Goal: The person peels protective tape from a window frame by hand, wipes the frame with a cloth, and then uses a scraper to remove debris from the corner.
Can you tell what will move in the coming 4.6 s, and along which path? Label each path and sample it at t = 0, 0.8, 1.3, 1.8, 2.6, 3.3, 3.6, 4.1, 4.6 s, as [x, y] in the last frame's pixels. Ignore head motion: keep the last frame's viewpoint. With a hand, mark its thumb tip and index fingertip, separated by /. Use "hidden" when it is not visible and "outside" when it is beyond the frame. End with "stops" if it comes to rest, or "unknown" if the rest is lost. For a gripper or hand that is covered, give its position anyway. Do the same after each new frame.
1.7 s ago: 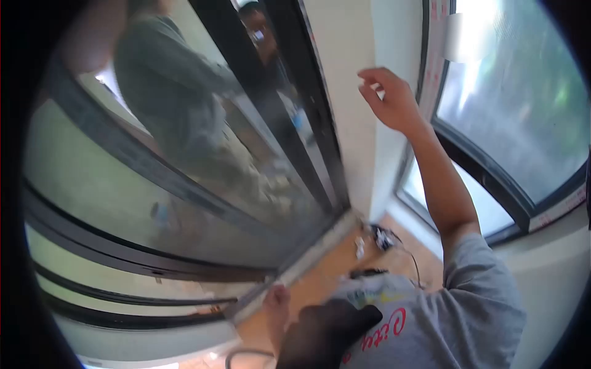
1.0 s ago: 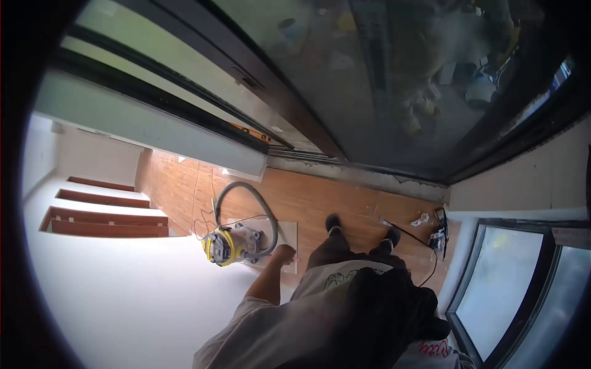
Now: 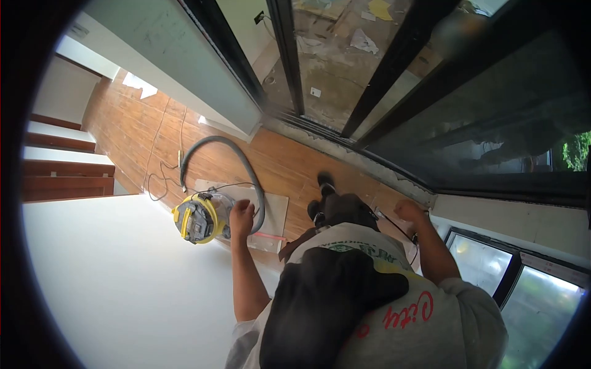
left hand: [253, 206]/[250, 204] [132, 48]/[110, 51] [127, 24]/[104, 28] [134, 36]/[112, 40] [138, 39]/[115, 40] [140, 40]/[122, 40] [140, 40]/[124, 41] [138, 37]/[116, 39] [138, 38]/[121, 39]
right hand: [396, 211]/[398, 211] [221, 16]/[220, 10] outside outside unknown

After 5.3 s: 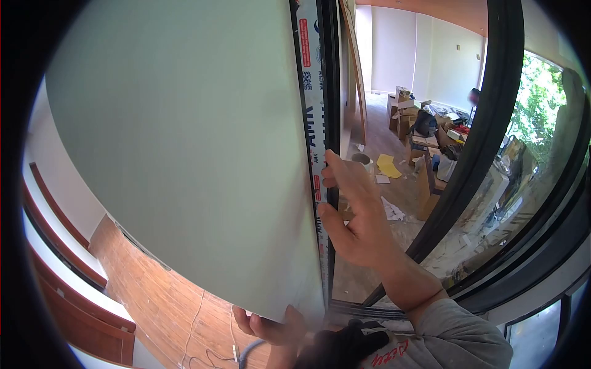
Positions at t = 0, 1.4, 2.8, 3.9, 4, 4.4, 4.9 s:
left hand: [287, 306]/[252, 308] [309, 165]/[299, 159] [292, 153]/[287, 156] [292, 156]/[287, 157] [298, 152]/[296, 154] [300, 154]/[296, 157] [292, 155]/[285, 156]
right hand: [329, 207]/[332, 152] [354, 275]/[349, 271] [374, 276]/[369, 271] stops

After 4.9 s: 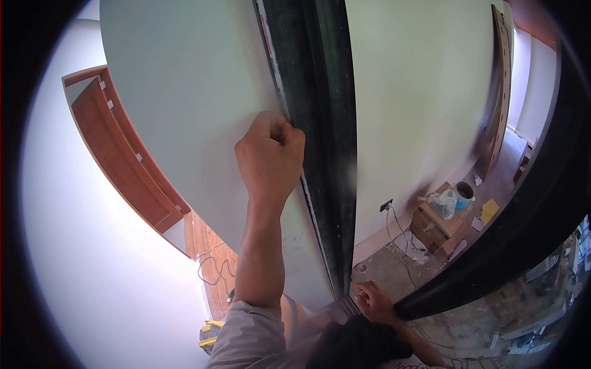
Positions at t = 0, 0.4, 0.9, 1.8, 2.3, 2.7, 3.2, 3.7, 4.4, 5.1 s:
left hand: [286, 129]/[285, 128] [283, 128]/[289, 134] [287, 126]/[289, 133] [285, 133]/[288, 135] [284, 133]/[290, 140] [284, 134]/[290, 142] [288, 134]/[292, 139] [285, 135]/[288, 138] [287, 132]/[286, 136] [285, 130]/[287, 124]
right hand: [357, 298]/[357, 286] [358, 298]/[357, 287] [352, 306]/[351, 296] [345, 308]/[344, 297] [346, 309]/[346, 299] [342, 307]/[341, 296] [350, 305]/[350, 294] [348, 300]/[348, 288] [350, 299]/[351, 288] [356, 300]/[357, 287]

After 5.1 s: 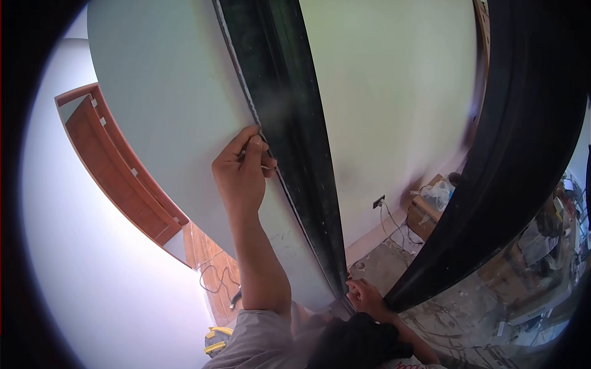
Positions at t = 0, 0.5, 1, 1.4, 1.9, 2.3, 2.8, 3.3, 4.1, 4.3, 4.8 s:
white printed protective tape strip: [235, 60] [235, 60] [235, 60] [235, 60] [235, 60] [235, 60] [230, 68] [237, 68] [233, 81] [228, 84] [231, 75]
left hand: [259, 137]/[261, 131] [255, 134]/[256, 136] [256, 137]/[256, 141] [196, 221]/[189, 214] [215, 237]/[201, 220] [229, 255]/[222, 241] [238, 250]/[234, 247] [234, 254]/[231, 249] [233, 255]/[232, 251] [233, 257]/[232, 253] [229, 247]/[228, 246]
right hand: [349, 295]/[349, 283] [347, 294]/[348, 282] [353, 299]/[354, 288] [339, 268]/[343, 266] [284, 152]/[285, 145] [283, 140]/[287, 153] [279, 143]/[284, 153] [287, 148]/[288, 148] [288, 155]/[287, 165] [281, 150]/[281, 154] [288, 152]/[288, 167]

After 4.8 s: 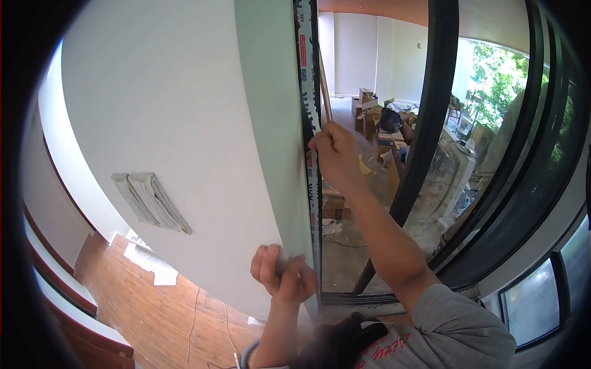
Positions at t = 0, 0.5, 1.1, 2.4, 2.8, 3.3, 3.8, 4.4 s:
white printed protective tape strip: [307, 65] [342, 108] [325, 87] [303, 32] [315, 14] [321, 2] outside outside
left hand: [295, 267]/[300, 261] [332, 186]/[307, 159] [299, 77]/[319, 89] [304, 82]/[325, 101] [322, 81]/[347, 107] [326, 84]/[358, 123] [409, 110]/[443, 163] [562, 182]/[548, 224]
right hand: [321, 134]/[322, 146] [352, 115]/[357, 125] [342, 131]/[336, 130] outside outside outside outside unknown

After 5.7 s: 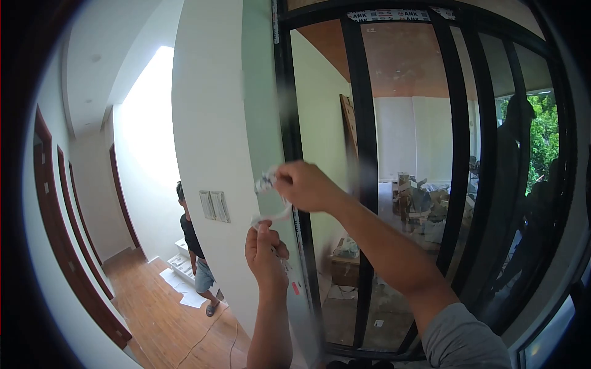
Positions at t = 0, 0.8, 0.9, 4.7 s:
white printed protective tape strip: [280, 208] [284, 274] [283, 268] hidden
left hand: [258, 225]/[271, 225] [272, 259]/[275, 250] [270, 256]/[270, 245] unknown
right hand: [278, 184]/[284, 187] [348, 223]/[356, 211] [348, 211]/[355, 200] unknown

